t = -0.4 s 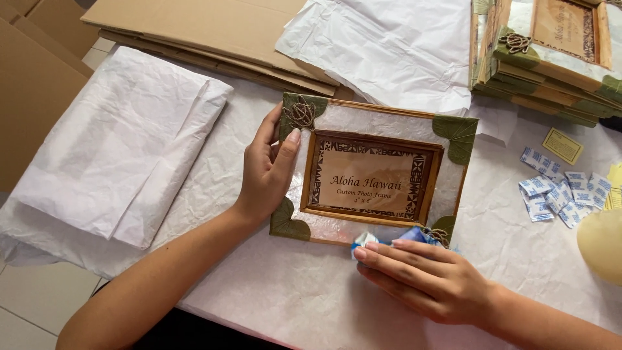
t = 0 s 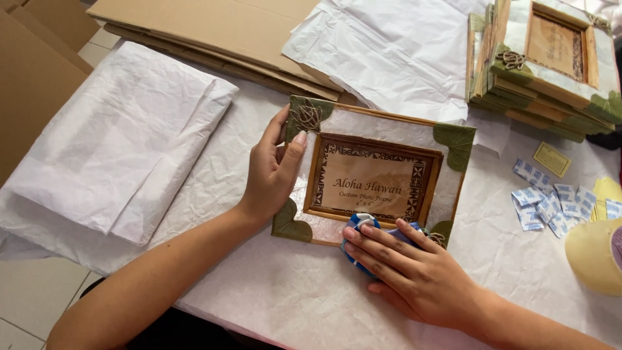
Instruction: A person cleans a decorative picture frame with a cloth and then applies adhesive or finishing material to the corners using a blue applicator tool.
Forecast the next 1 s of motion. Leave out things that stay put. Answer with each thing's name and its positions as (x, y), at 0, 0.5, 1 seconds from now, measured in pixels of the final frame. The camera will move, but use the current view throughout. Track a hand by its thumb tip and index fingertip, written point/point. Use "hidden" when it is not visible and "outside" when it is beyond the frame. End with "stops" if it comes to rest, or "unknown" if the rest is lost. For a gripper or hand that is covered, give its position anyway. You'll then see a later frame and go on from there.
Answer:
blue and white cloth: (379, 236) (386, 255) (382, 230)
right hand: (368, 283)/(348, 246) (388, 309)/(361, 291) (366, 283)/(343, 251)

